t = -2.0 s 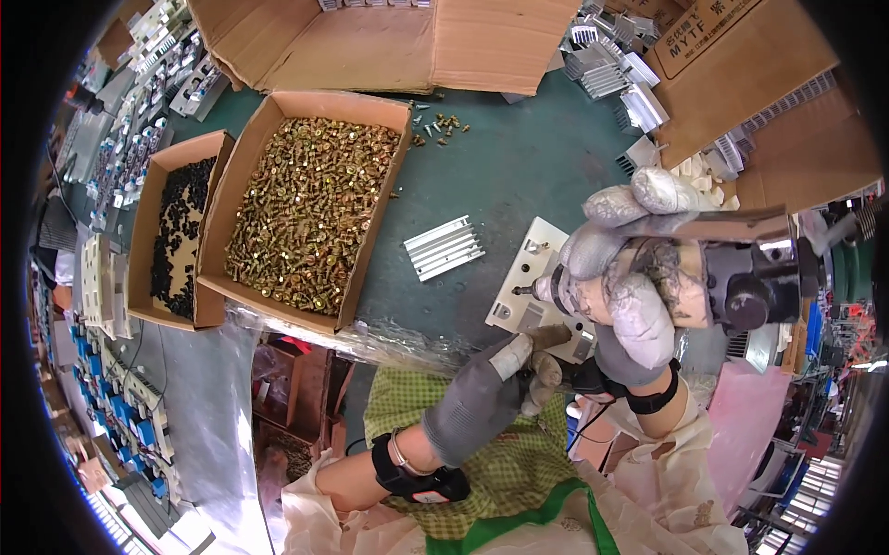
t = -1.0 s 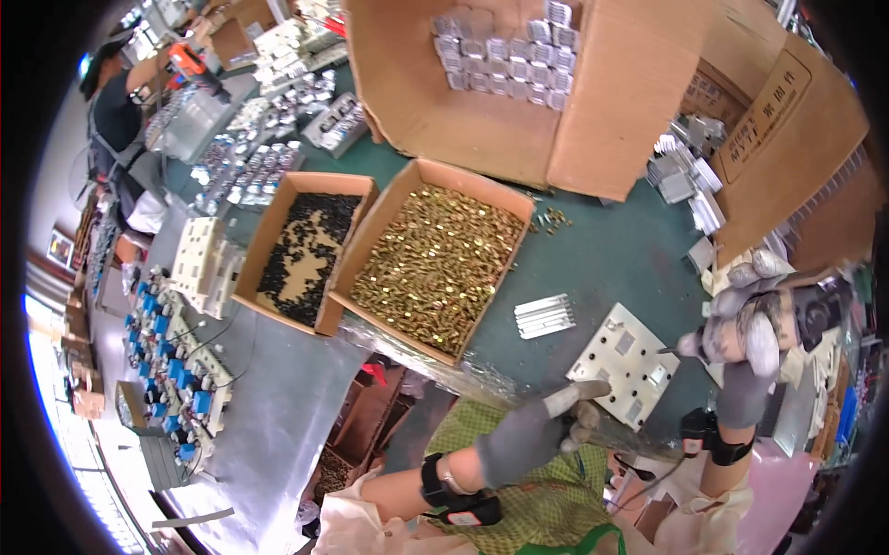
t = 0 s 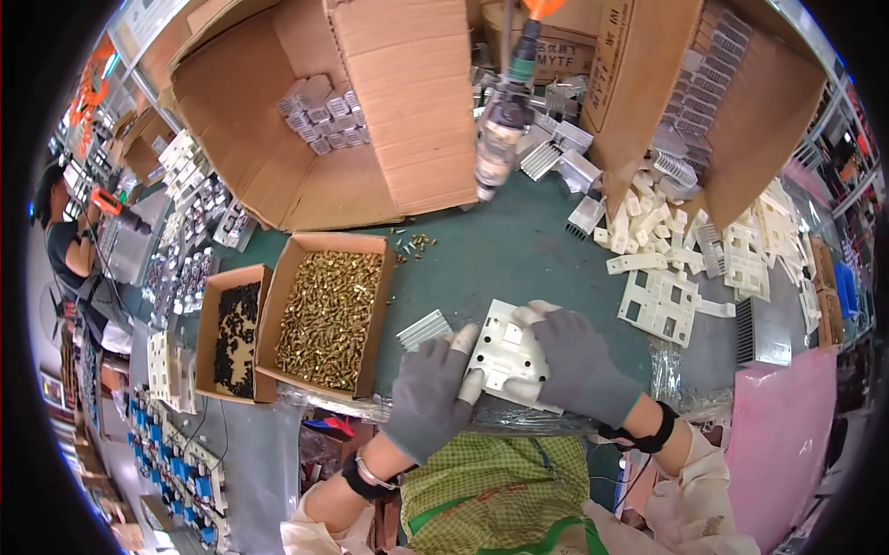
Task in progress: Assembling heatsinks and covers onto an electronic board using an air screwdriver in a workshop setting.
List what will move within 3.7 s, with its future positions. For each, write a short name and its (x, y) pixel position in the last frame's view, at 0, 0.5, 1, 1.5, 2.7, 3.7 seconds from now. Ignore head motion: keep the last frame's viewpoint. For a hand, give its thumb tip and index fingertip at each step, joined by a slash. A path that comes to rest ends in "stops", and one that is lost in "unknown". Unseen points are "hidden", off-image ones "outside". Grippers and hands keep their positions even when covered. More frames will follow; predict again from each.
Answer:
white plastic board with heatsinks: (517, 357) (517, 357) (298, 328) (152, 348) hidden hidden
aluminium heatsink: (424, 332) (424, 332) (424, 332) (424, 332) hidden (515, 397)
left hand: (477, 375)/(471, 329) (487, 383)/(468, 334) (274, 346)/(271, 329) (156, 373)/(141, 381) (523, 424)/(531, 370) (497, 420)/(497, 373)
right hand: (513, 387)/(526, 312) (513, 407)/(508, 327) (549, 399)/(552, 320) (533, 385)/(541, 312) (579, 174)/(579, 156) (559, 362)/(548, 325)

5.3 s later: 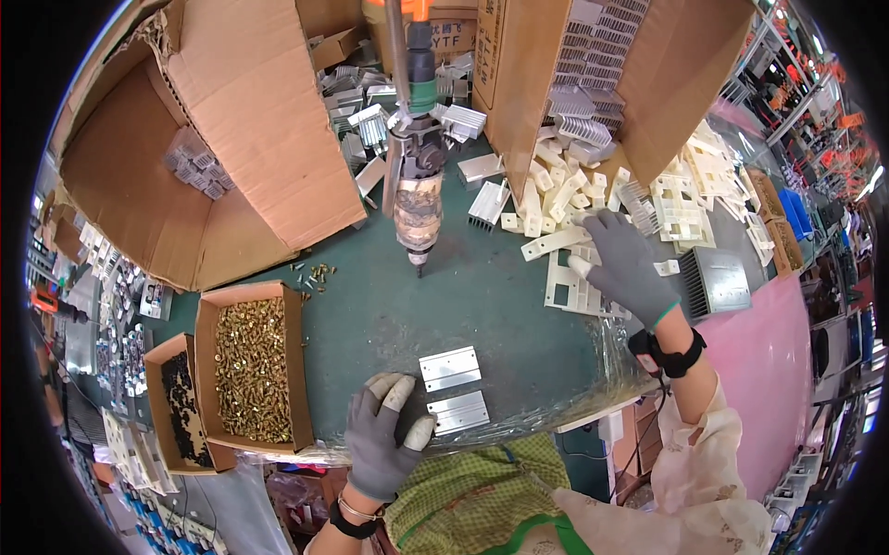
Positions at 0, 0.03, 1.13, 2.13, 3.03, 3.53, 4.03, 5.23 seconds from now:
white plastic board with square cutouts: (576, 284) (576, 284) (576, 284) (576, 284) (576, 284) (589, 266) (456, 386) (472, 382)
aluminium heatsink: hidden hidden (548, 359) (507, 382) (505, 379) (505, 377) hidden hidden
left hand: (432, 418)/(408, 382) (430, 417)/(408, 382) (419, 404)/(402, 371) (437, 381)/(433, 356) (437, 381)/(435, 355) (403, 390)/(377, 347) (428, 417)/(416, 364) (406, 371)/(409, 332)
right hand: (581, 261)/(585, 226) (580, 255)/(584, 219) (573, 363)/(556, 330) (527, 414)/(493, 345) (529, 399)/(510, 329) (606, 301)/(601, 262) (552, 378)/(548, 293) (531, 384)/(533, 318)

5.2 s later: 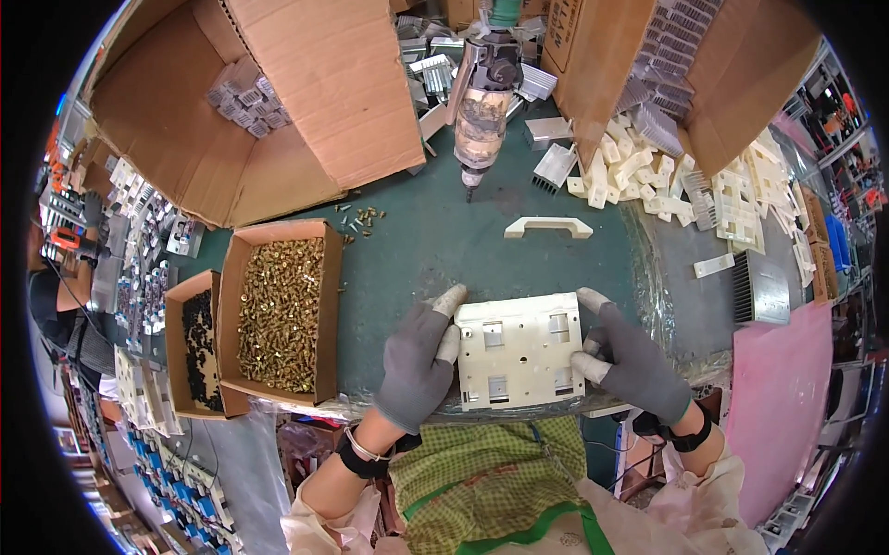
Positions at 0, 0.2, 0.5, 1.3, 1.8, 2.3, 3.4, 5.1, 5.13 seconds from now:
air screwdriver: (483, 111) (483, 111) (483, 111) (483, 111) (483, 111) (483, 111) (483, 111) (668, 232) (667, 246)
white plastic board with square cutouts: (520, 350) (518, 351) (517, 351) (539, 346) (542, 349) (525, 357) (512, 359) (498, 366) (498, 366)
left hand: (448, 330)/(459, 288) (450, 331)/(457, 292) (462, 334)/(451, 286) (528, 403)/(517, 312) (532, 404)/(529, 316) (520, 416)/(507, 337) (488, 411)/(458, 344) (229, 321)/(246, 303) (228, 322)/(245, 305)
right hand: (577, 361)/(588, 292) (574, 363)/(585, 294) (588, 360)/(600, 281) (577, 387)/(588, 293) (578, 391)/(579, 302) (542, 402)/(529, 304) (532, 404)/(519, 317) (655, 277)/(616, 181) (667, 295)/(620, 191)

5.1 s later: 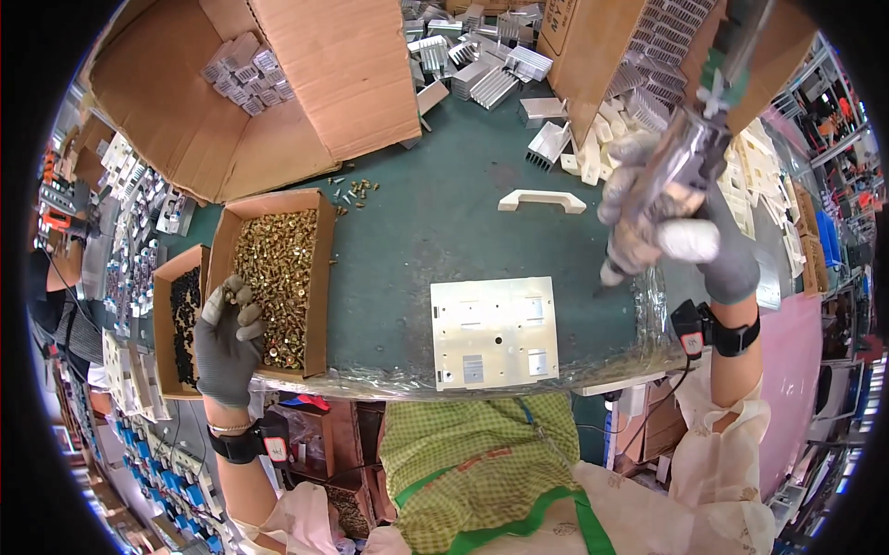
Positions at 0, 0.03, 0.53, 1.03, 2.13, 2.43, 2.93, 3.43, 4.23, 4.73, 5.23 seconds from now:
air screwdriver: (664, 194) (664, 208) (682, 269) (670, 260) (662, 267) (665, 288) (694, 337) (708, 334) (701, 361) (661, 301) (629, 299)
left hand: (218, 293)/(236, 275) (217, 295)/(235, 278) (236, 304)/(239, 278) (197, 345)/(196, 326) (148, 341)/(153, 321) (154, 336)/(160, 315) (393, 418)/(417, 414) (529, 415)/(551, 421) (516, 406)/(545, 422) (524, 414)/(549, 413) (498, 356)/(524, 344)
right hand: (653, 237)/(612, 149) (666, 255)/(616, 158) (669, 344)/(624, 257) (667, 334)/(611, 247) (649, 342)/(596, 239) (671, 371)/(593, 263) (690, 392)/(628, 317) (712, 344)/(633, 226) (654, 397)/(592, 313) (591, 354)/(597, 237) (545, 339)/(537, 268)

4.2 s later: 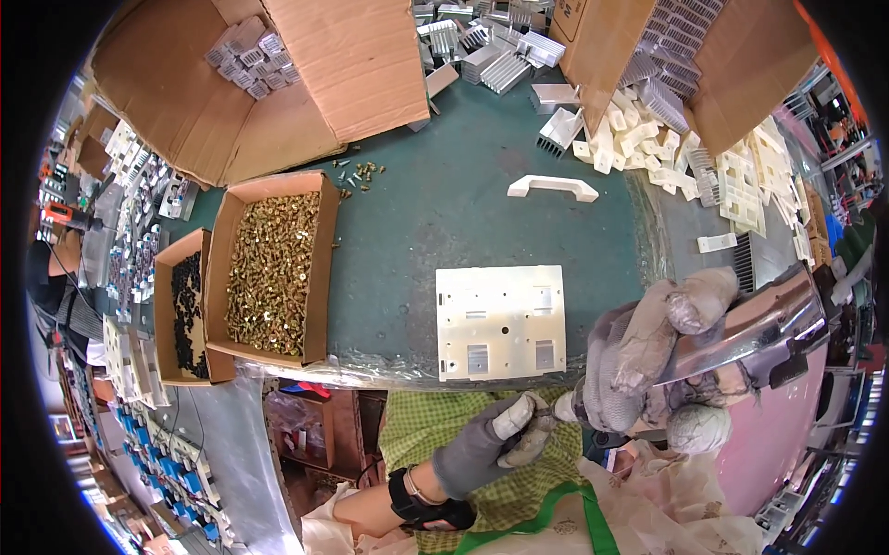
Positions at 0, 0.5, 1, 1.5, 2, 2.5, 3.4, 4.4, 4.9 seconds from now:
air screwdriver: (722, 358) (679, 293) (649, 289) (719, 344) (722, 362) (721, 377) (714, 378) (658, 336) (725, 391)
left hand: (521, 398)/(550, 416) (529, 407)/(554, 407) (503, 346)/(531, 335) (534, 393)/(553, 385) (528, 382)/(551, 397) (530, 371)/(559, 400) (522, 353)/(555, 389) (527, 387)/(556, 383) (533, 389)/(556, 400)
right hand: (669, 395)/(607, 302) (603, 347)/(611, 223) (554, 329)/(548, 254) (702, 443)/(736, 247) (704, 442)/(698, 289) (727, 434)/(686, 313) (755, 415)/(679, 307) (549, 375)/(541, 272) (712, 442)/(702, 315)

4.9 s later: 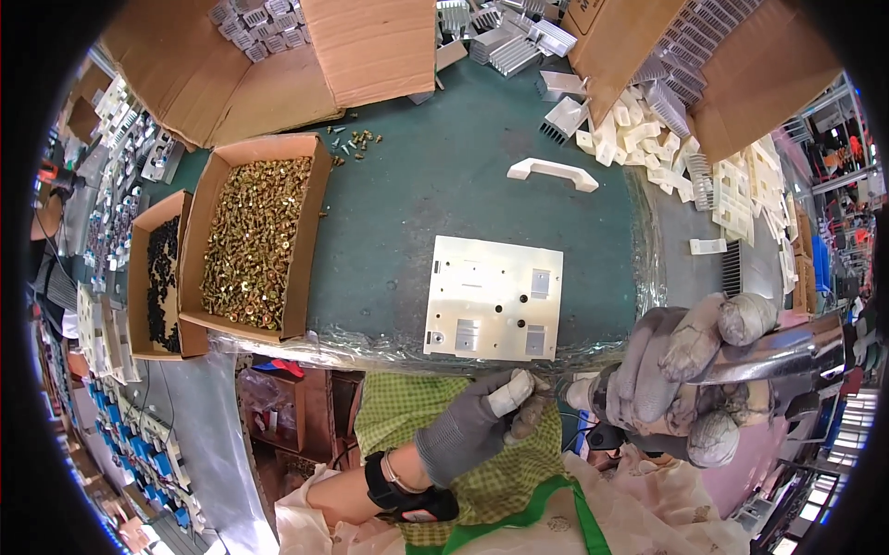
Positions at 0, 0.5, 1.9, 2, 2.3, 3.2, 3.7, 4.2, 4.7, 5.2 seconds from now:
air screwdriver: (736, 382) (728, 394) (737, 373) (737, 378) (740, 396) (703, 267) (708, 259) (715, 264) (688, 216) (636, 209)
white plastic board with square cutouts: (495, 298) (495, 298) (495, 298) (495, 298) (495, 298) (495, 298) (495, 298) (495, 298) (521, 266) (501, 283)
left hand: (524, 376)/(546, 390) (534, 363)/(562, 393) (530, 376)/(544, 403) (532, 375)/(546, 404) (534, 365)/(550, 405) (537, 373)/(547, 380) (421, 198)/(435, 204) (430, 216)/(443, 222) (432, 220)/(442, 226) (434, 241)/(446, 247)
right hand: (721, 432)/(716, 305) (712, 418)/(711, 294) (705, 425)/(710, 295) (710, 427)/(716, 297) (705, 420)/(715, 291) (643, 274)/(660, 201) (661, 260)/(682, 195) (674, 266)/(680, 198) (686, 196)/(658, 152) (681, 195)/(595, 142)

